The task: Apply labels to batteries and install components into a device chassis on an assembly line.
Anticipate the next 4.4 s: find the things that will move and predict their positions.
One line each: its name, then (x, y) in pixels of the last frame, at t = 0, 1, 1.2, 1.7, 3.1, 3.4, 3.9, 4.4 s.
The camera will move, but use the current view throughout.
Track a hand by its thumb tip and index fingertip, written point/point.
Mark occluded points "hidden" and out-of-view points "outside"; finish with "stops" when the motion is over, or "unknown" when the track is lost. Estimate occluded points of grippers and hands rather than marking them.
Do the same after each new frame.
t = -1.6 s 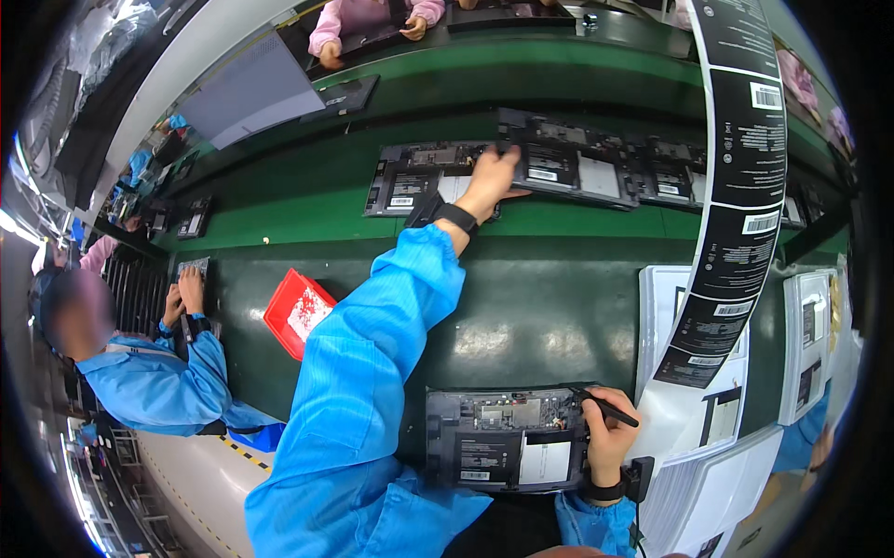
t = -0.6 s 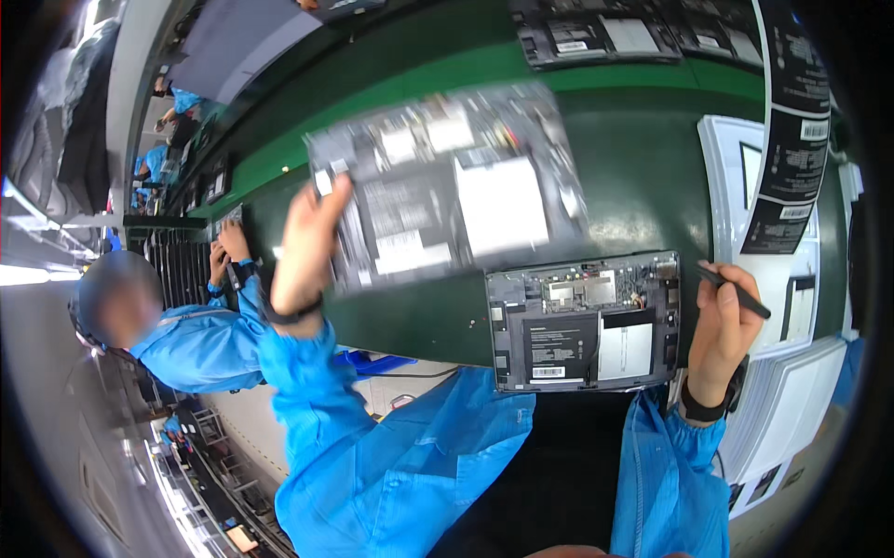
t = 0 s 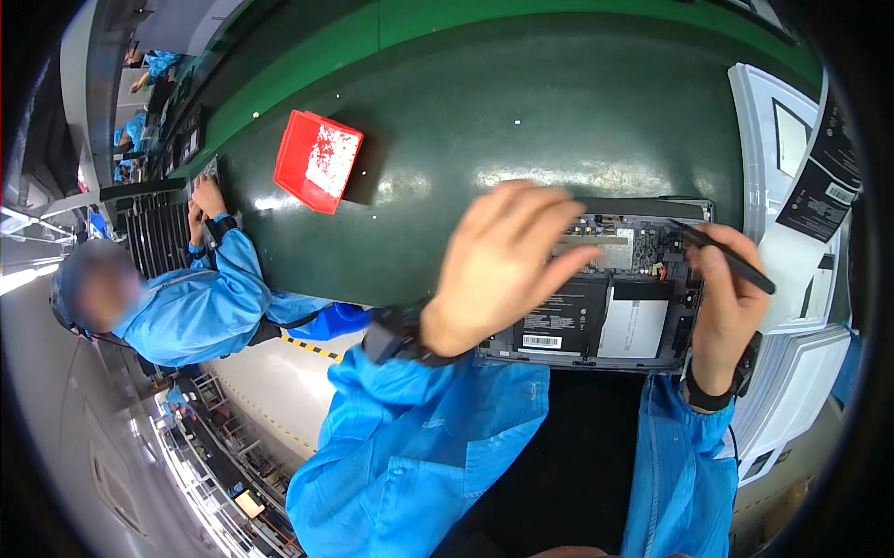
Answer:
black tweezers: (726, 257) (659, 259) (657, 258) (663, 267) (670, 253) (669, 253) (674, 253) (661, 258)
left hand: (584, 246)/(575, 213) (587, 236)/(595, 217) (583, 235)/(592, 218) (571, 238)/(583, 220) (594, 236)/(593, 219) (594, 235)/(594, 220) (587, 242)/(604, 219) (571, 262)/(598, 228)
right hand: (704, 254)/(709, 227) (629, 252)/(637, 232) (627, 250)/(635, 229) (637, 265)/(642, 241) (646, 248)/(649, 229) (644, 246)/(648, 229) (645, 242)/(649, 225) (635, 253)/(641, 230)

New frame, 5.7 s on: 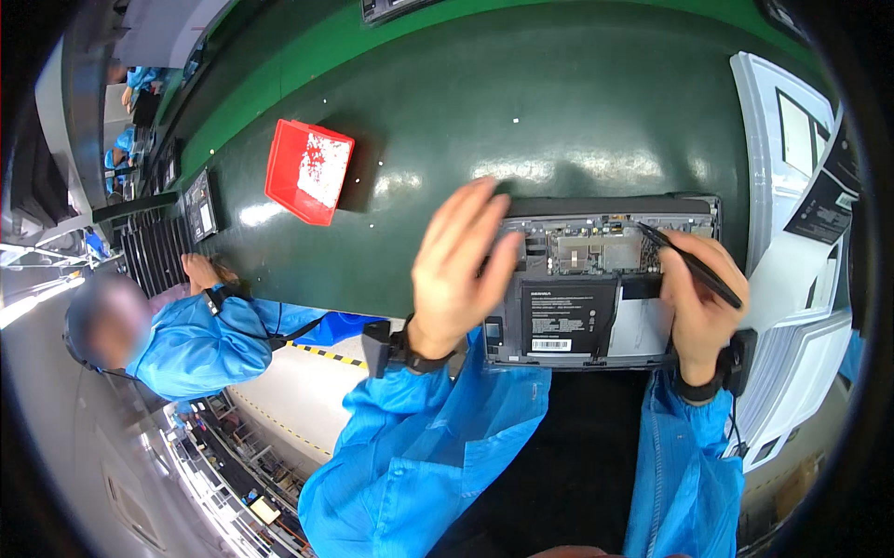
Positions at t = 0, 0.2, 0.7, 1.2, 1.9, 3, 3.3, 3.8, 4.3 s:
black tweezers: (691, 264) (732, 273) (744, 284) (715, 294) (672, 251) (661, 246) (658, 246) (686, 252) (679, 246)
open device chassis with battery: (601, 292) (590, 288) (598, 214) outside outside stops
left hand: (510, 237)/(508, 201) (471, 283)/(465, 250) (465, 195)/(449, 158) outside (606, 221)/(612, 202) (595, 223)/(605, 204) unknown
right hand: (670, 256)/(675, 235) (709, 270)/(717, 253) (734, 285)/(738, 262) (698, 290)/(711, 277) (649, 244)/(658, 223) (636, 239)/(641, 220) (634, 239)/(639, 219) (658, 243)/(664, 226) (653, 239)/(657, 222)

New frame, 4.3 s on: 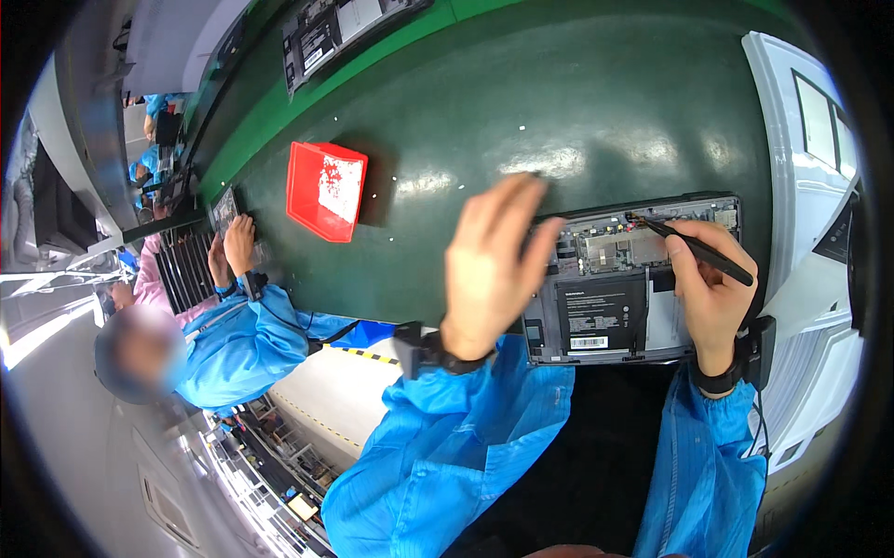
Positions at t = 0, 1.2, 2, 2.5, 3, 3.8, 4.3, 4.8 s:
black tweezers: (700, 251) (702, 240) (706, 240) (685, 245) (685, 246) (757, 219) (761, 232) (740, 221)
open device chassis with battery: (629, 283) (629, 283) (629, 283) (629, 283) (629, 283) (593, 254) (441, 182) (256, 89)
left hand: (543, 222)/(530, 185) (623, 226)/(617, 213) (603, 249)/(633, 217) (592, 254)/(620, 223) (595, 252)/(620, 225) (501, 285)/(446, 226) (395, 271)/(423, 252) (210, 125)/(199, 125)
right hand: (672, 245)/(677, 225) (672, 233)/(673, 217) (677, 230)/(679, 213) (655, 242)/(658, 222) (659, 238)/(662, 220) (748, 219)/(745, 191) (748, 232)/(746, 206) (720, 215)/(719, 198)

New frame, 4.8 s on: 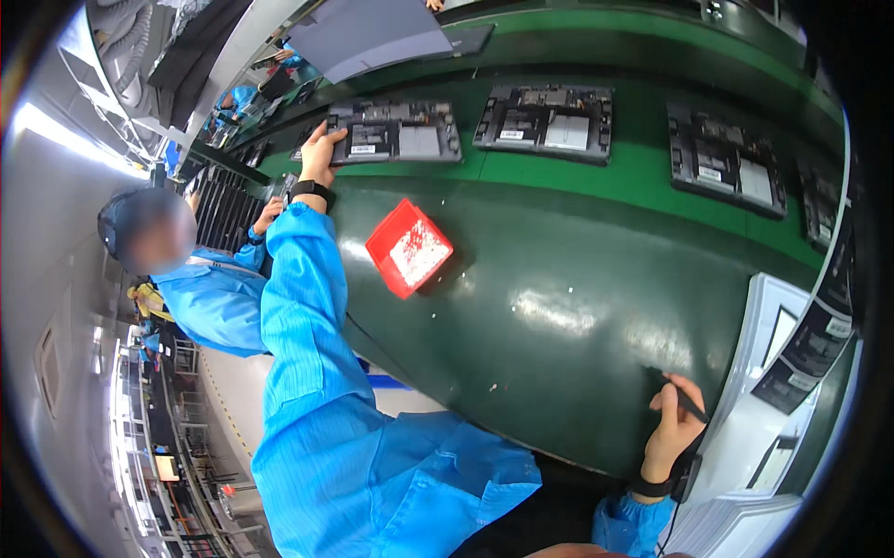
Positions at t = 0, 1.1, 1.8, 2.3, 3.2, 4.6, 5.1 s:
black tweezers: (680, 396) (675, 402) (673, 405) (672, 412) (667, 396) (646, 418) (643, 418)
open device chassis with battery: (394, 133) (444, 145) stops
open device chassis with battery: (545, 123) (608, 125) (606, 112) (696, 126) (715, 172) (579, 427) (579, 427)
open device chassis with battery: (724, 160) (724, 160) (724, 160) (724, 160) (710, 202) (644, 376) (644, 376)
left hand: (344, 131)/(331, 121) (567, 110)/(549, 74) (610, 84)/(585, 82) (703, 90)/(679, 91) (698, 181)/(691, 129) (600, 385)/(609, 373) (589, 387)/(602, 375)
right hand: (667, 388)/(671, 377) (658, 394)/(664, 384) (648, 396)/(656, 384) (647, 401)/(657, 391) (646, 390)/(653, 380) (630, 409)/(638, 396) (623, 405)/(633, 393)

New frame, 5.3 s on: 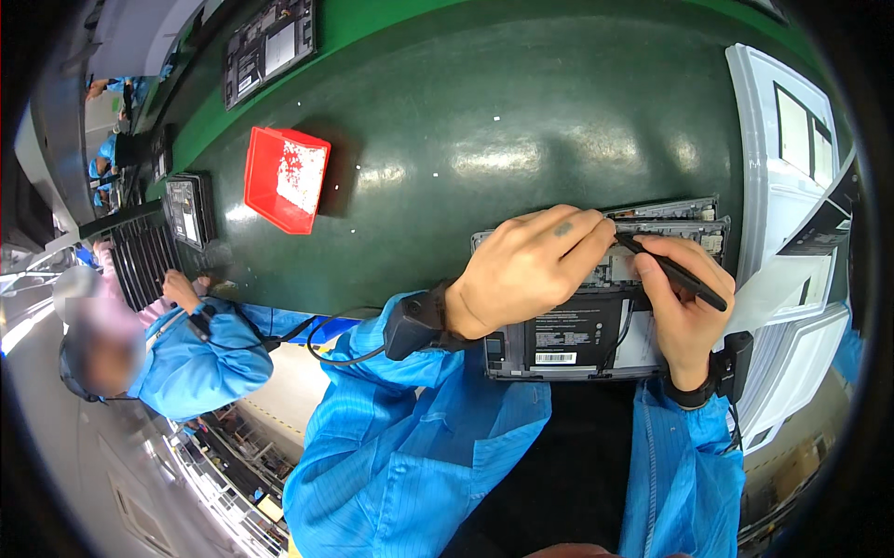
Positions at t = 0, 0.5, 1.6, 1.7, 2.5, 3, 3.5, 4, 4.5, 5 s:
black tweezers: (673, 271) (700, 282) (701, 262) (701, 262) (697, 260) (694, 257) (705, 269) (679, 269) (675, 269) (703, 267)
left hand: (592, 247)/(604, 227) (539, 233)/(545, 221) (602, 253)/(611, 231) (603, 253)/(611, 231) (604, 236)/(596, 224) (593, 255)/(611, 232) (584, 268)/(613, 234) (578, 272)/(604, 240) (572, 268)/(604, 238) (497, 249)/(490, 216)
right hand: (642, 258)/(649, 237) (663, 275)/(671, 252) (673, 255)/(676, 239) (674, 255)/(676, 239) (664, 247)/(667, 233) (661, 244)/(665, 229) (668, 255)/(675, 237) (645, 256)/(653, 237) (645, 258)/(652, 238) (677, 259)/(682, 241)

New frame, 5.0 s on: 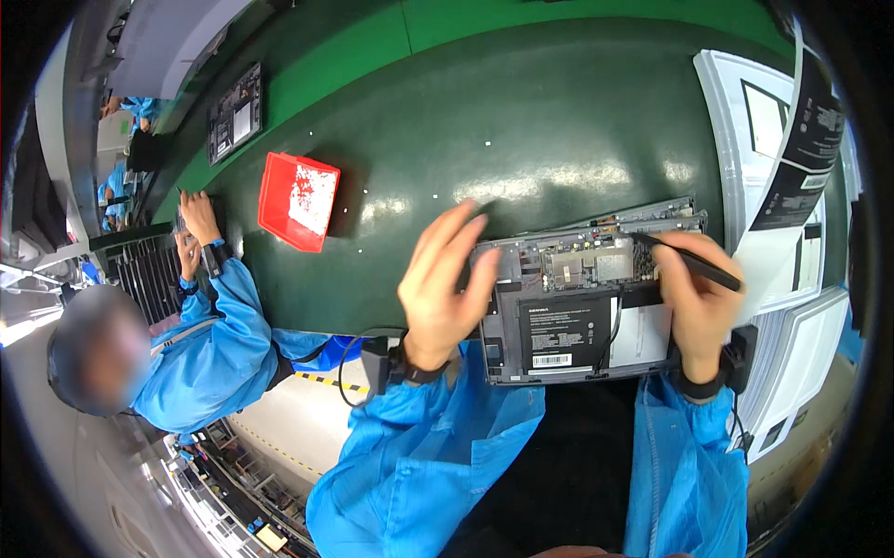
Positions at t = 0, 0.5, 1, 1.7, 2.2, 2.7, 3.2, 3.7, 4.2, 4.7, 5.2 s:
black tweezers: (690, 261) (748, 259) (685, 258) (681, 266) (757, 277) (762, 256) (694, 232) (669, 234) (671, 234) (678, 227) (684, 247)
open device chassis with battery: (587, 303) (589, 278) (343, 26) (331, 43) stops
open device chassis with battery: hidden outside outside outside (595, 13) (597, 293) (587, 288) stops
left hand: (495, 257)/(488, 226) (451, 289)/(444, 250) (270, 57)/(274, 56) (525, 3)/outside (492, 9)/(501, 15) (492, 327)/(477, 313) (596, 220)/(595, 200) (583, 229)/(589, 209) (586, 230)/(595, 207) (290, 177)/(283, 167) (337, 190)/(329, 178)
right hand: (664, 256)/(668, 239) (743, 262)/(738, 233) (657, 263)/(660, 246) (655, 267)/(662, 247) (739, 277)/(741, 254) (760, 259)/(752, 224) (665, 234)/(668, 204) (637, 231)/(640, 209) (635, 235)/(636, 213) (656, 231)/(656, 213) (660, 242)/(661, 228)

